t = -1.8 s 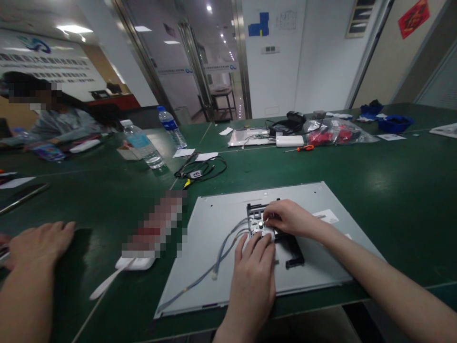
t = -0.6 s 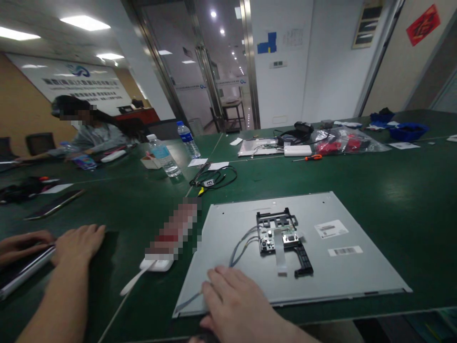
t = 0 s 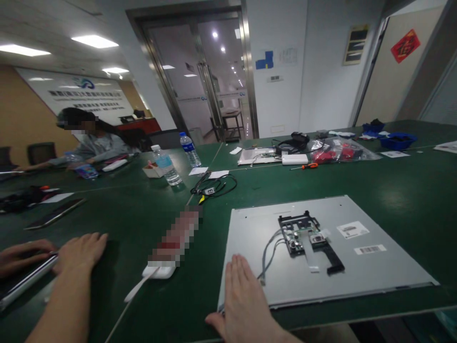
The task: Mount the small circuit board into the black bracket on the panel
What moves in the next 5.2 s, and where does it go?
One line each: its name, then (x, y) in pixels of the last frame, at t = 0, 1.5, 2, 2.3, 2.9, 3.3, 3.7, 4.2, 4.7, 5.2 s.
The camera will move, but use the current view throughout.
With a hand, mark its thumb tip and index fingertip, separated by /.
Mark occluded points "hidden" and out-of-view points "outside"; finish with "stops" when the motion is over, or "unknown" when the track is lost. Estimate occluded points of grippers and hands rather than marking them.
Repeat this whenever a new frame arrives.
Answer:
gray metal display panel: (306, 248) (383, 242) (318, 266) (305, 264) (287, 262) (280, 262) (277, 261) stops
small circuit board with ribbon cable: (303, 239) (303, 239) (303, 239) (303, 239) (303, 239) (278, 251) stops
left hand: (117, 233)/(127, 221) (129, 230)/(151, 222) (147, 246)/(176, 224) unknown
right hand: (206, 323)/(227, 266) (302, 280)/(309, 260) (310, 304)/(299, 268) unknown

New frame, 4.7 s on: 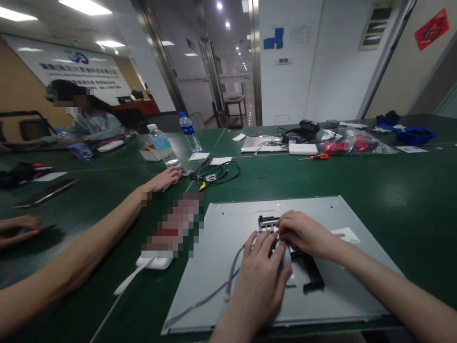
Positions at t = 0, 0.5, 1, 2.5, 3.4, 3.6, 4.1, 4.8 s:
left hand: (290, 269)/(290, 246) (289, 269)/(291, 249) (289, 267)/(291, 249) (289, 265)/(294, 258) (282, 260)/(291, 261) (283, 262)/(290, 256) (285, 264)/(289, 246) (285, 263)/(290, 245)

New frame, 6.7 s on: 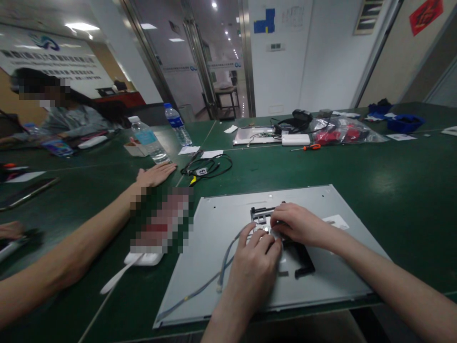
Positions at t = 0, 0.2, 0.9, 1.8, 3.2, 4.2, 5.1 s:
left hand: (278, 250)/(284, 245) (278, 250)/(284, 246) (278, 251)/(286, 249) (276, 251)/(286, 245) (276, 251)/(278, 239) (276, 251)/(279, 237) (278, 254)/(280, 236)

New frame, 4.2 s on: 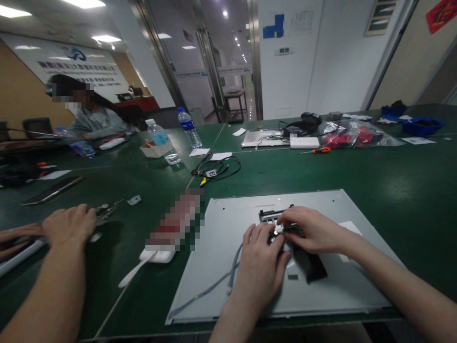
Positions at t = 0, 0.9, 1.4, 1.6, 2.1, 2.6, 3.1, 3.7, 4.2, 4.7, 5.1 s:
left hand: (286, 254)/(289, 240) (288, 256)/(290, 238) (288, 256)/(290, 239) (289, 255)/(290, 245) (286, 252)/(291, 243) (291, 252)/(296, 248) stops
right hand: (292, 236)/(281, 230) (286, 226)/(285, 228) stops

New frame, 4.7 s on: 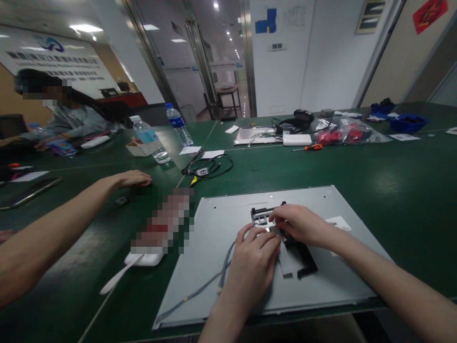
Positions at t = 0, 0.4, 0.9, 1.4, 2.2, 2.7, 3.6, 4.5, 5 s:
right hand: (281, 224)/(271, 224) (280, 226)/(270, 225) (279, 227)/(269, 226) (281, 225)/(271, 225) (281, 226)/(271, 225) (281, 225)/(272, 224) (282, 226)/(270, 225) (288, 219)/(280, 218) (329, 233)/(322, 209)

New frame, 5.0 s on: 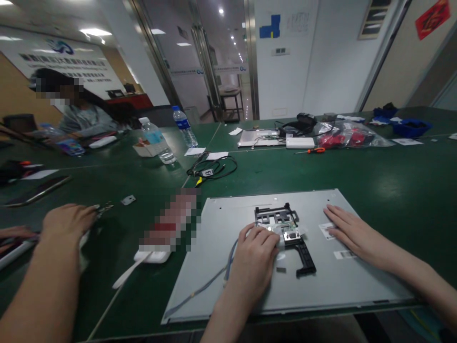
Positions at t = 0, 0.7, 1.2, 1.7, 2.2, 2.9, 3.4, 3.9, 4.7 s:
right hand: (332, 234)/(325, 211) (332, 235)/(324, 213) (280, 224)/(279, 225) (276, 231)/(277, 233) (277, 229)/(278, 232) stops

